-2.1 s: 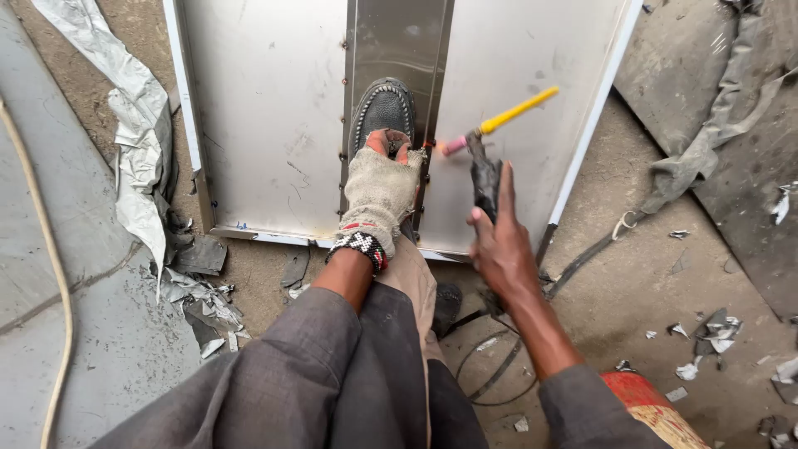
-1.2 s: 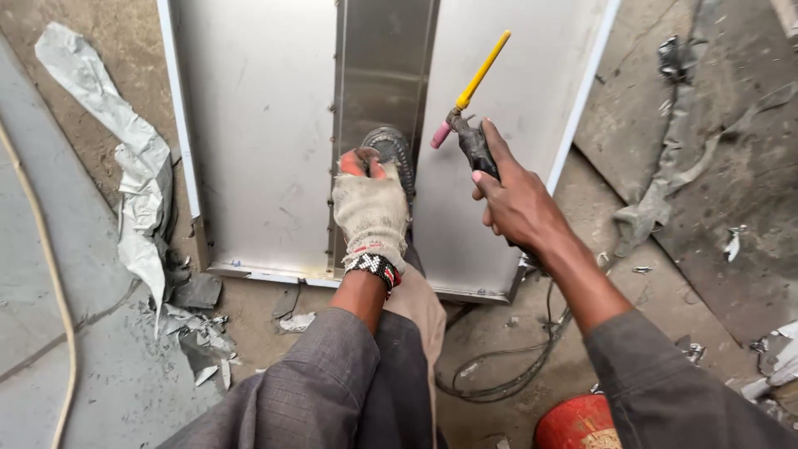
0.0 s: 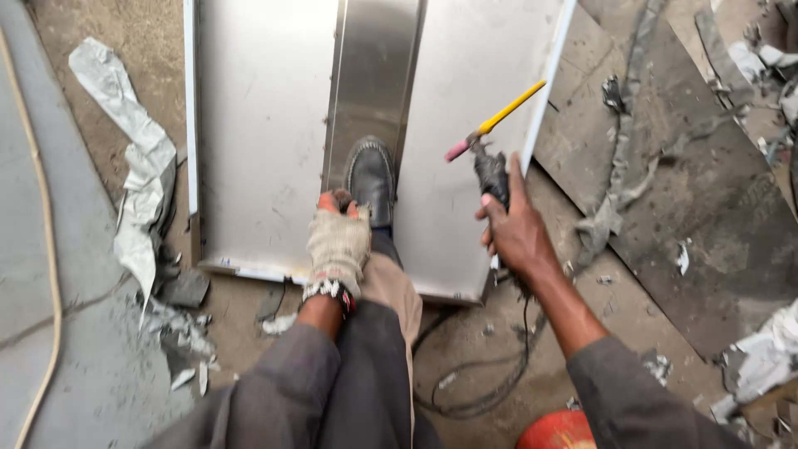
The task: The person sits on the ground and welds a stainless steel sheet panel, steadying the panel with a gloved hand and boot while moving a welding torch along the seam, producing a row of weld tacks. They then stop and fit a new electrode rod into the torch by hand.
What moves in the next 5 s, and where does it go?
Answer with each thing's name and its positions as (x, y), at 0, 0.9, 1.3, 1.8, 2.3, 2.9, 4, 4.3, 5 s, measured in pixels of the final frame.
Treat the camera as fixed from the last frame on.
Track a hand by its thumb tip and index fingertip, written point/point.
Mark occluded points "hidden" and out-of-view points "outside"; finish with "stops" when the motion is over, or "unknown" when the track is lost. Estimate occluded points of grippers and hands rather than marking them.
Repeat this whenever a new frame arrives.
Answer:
welding torch with yellow cap and pink nozzle: (490, 172) (550, 271) (560, 277) (544, 213) (407, 127) (385, 165) (381, 157) (376, 161) (384, 155)
stainless steel panel with center strip: (374, 87) (344, 110) (344, 99) (351, 80) stops
left hand: (353, 201)/(347, 197) (357, 277)/(359, 276) (347, 277)/(332, 290) (301, 114)/(294, 111) (345, 103)/(337, 109) (313, 140)/(313, 138) (319, 132)/(323, 131) stops
right hand: (488, 199)/(513, 155) (530, 303)/(545, 297) (525, 298)/(542, 294) (540, 238)/(535, 243) (405, 150)/(421, 115) (384, 191)/(399, 153) (378, 187)/(395, 150) (371, 194)/(389, 155) (377, 186)/(400, 150)

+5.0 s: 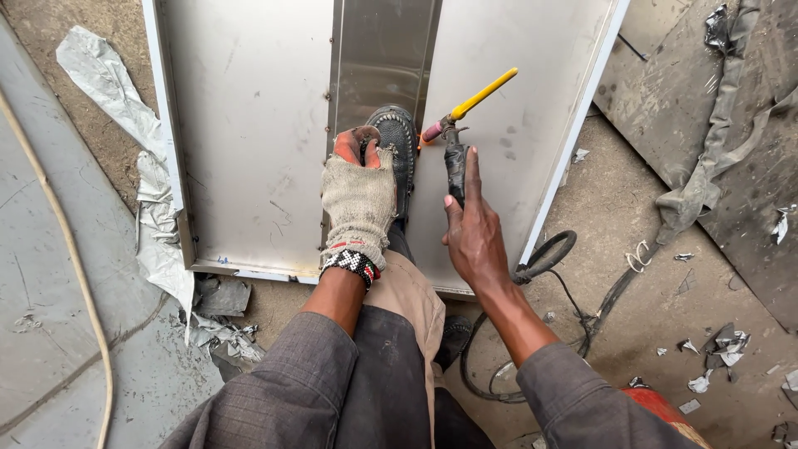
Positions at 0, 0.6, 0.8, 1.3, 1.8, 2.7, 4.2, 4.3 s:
welding torch with yellow cap and pink nozzle: (455, 160) (455, 129) (451, 126) (444, 131) (468, 127) (493, 39) (496, 10) (492, 20)
left hand: (374, 136)/(370, 137) (369, 138)/(369, 134) (365, 137)/(369, 131) (368, 136)/(374, 128) (379, 141)/(379, 135) (386, 28)/(388, 32) (360, 64)/(356, 70) (356, 67)/(357, 67)
right hand: (450, 200)/(475, 152) (454, 169)/(475, 116) (451, 167)/(469, 115) (443, 176)/(463, 127) (464, 166)/(486, 110) (493, 89)/(511, 19) (491, 66)/outside (488, 75)/outside

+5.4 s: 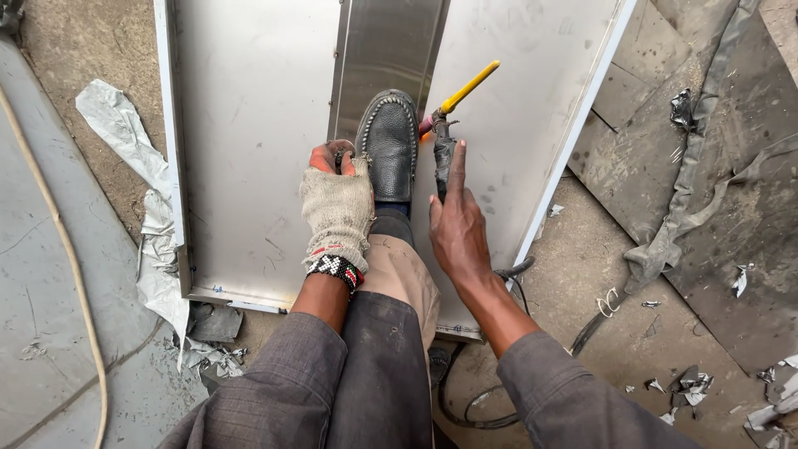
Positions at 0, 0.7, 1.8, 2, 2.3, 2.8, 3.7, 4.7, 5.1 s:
welding torch with yellow cap and pink nozzle: (444, 152) (466, 104) (452, 108) (454, 107) (471, 97) (567, 141) (497, 3) (475, 21) (480, 22)
left hand: (349, 152)/(350, 151) (349, 150)/(348, 149) (351, 146)/(349, 147) (351, 145)/(352, 141) (351, 146)/(354, 142) (371, 167)/(372, 163) (411, 68)/(412, 67) (406, 72)/(402, 72) (405, 69)/(406, 70)
right hand: (437, 199)/(465, 142) (461, 148)/(486, 84) (442, 158)/(472, 98) (443, 157)/(474, 98) (463, 140)/(493, 79) (572, 173)/(582, 104) (496, 52)/outside (475, 91)/(493, 13) (474, 83)/(503, 7)

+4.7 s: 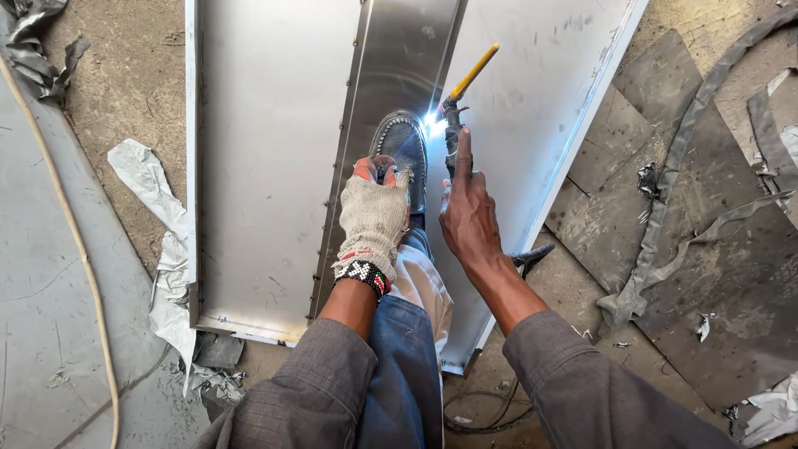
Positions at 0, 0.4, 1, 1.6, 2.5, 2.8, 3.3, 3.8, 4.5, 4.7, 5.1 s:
welding torch with yellow cap and pink nozzle: (454, 137) (458, 137) (474, 118) (471, 98) (548, 88) (491, 72) (468, 73) (471, 82) (484, 70) (483, 71) (472, 83)
left hand: (397, 171)/(394, 167) (395, 170)/(397, 168) (399, 173)/(402, 168) (405, 174)/(406, 169) (416, 123)/(414, 118) (415, 122)/(405, 127) (414, 133)/(412, 139) (416, 136)/(413, 137) (424, 120)/(421, 125) (428, 125)/(426, 125) (419, 128)/(416, 130)
right hand: (453, 188)/(468, 134) (452, 182)/(476, 128) (468, 156)/(496, 101) (466, 137)/(492, 80) (540, 120)/(570, 48) (485, 107)/(513, 51) (459, 119)/(485, 58) (457, 129)/(492, 73) (478, 111)/(503, 53) (475, 116)/(502, 58) (460, 140)/(488, 77)

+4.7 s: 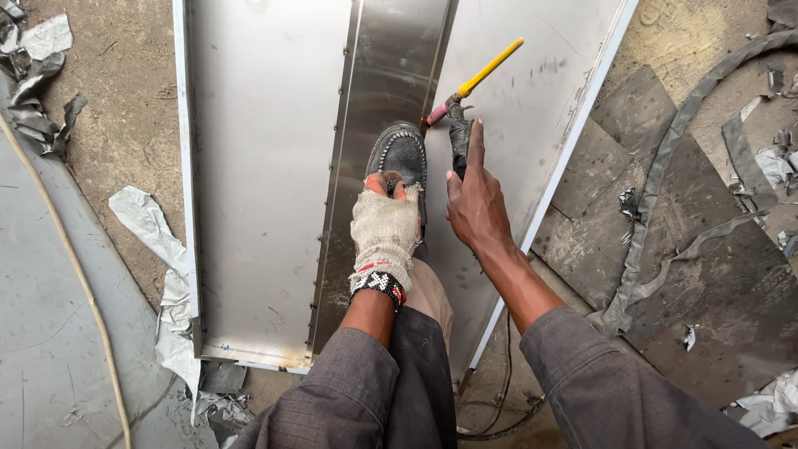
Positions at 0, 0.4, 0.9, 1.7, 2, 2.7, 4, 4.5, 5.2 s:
welding torch with yellow cap and pink nozzle: (460, 135) (450, 146) (457, 140) (579, 75) hidden outside (465, 70) (458, 59) (490, 15)
left hand: (411, 185)/(409, 182) (402, 187)/(400, 185) (406, 183)/(403, 180) (422, 110)/(416, 114) (435, 1)/(429, 4) (462, 28)/(448, 45) (419, 108)/(415, 107) (451, 86)/(447, 86) (432, 93)/(439, 86)
right hand: (454, 176)/(478, 123) (442, 197)/(465, 142) (448, 181)/(481, 130) (578, 106)/(607, 44) unknown

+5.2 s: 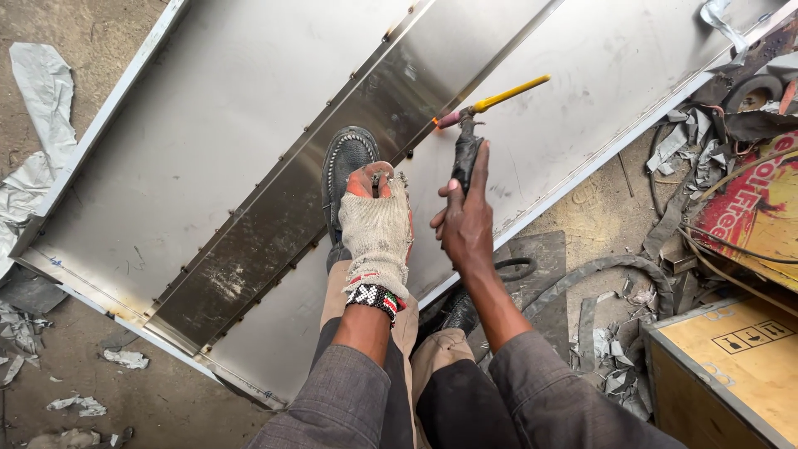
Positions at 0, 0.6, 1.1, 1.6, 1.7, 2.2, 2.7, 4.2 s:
welding torch with yellow cap and pink nozzle: (466, 147) (468, 141) (455, 154) (464, 152) (473, 149) (552, 129) (488, 124) (468, 135)
left hand: (393, 177)/(401, 173) (396, 172)/(399, 172) (396, 173)/(396, 170) (412, 174)/(417, 174) (406, 176)/(413, 174) (472, 117)/(445, 128) (437, 113)/(419, 124) (444, 124)/(433, 124)
right hand: (458, 181)/(489, 144) (462, 173)/(489, 134) (441, 188)/(472, 149) (451, 188)/(485, 151) (463, 182)/(496, 143) (550, 153)/(576, 104) (487, 154)/(504, 116) (457, 177)/(488, 125)

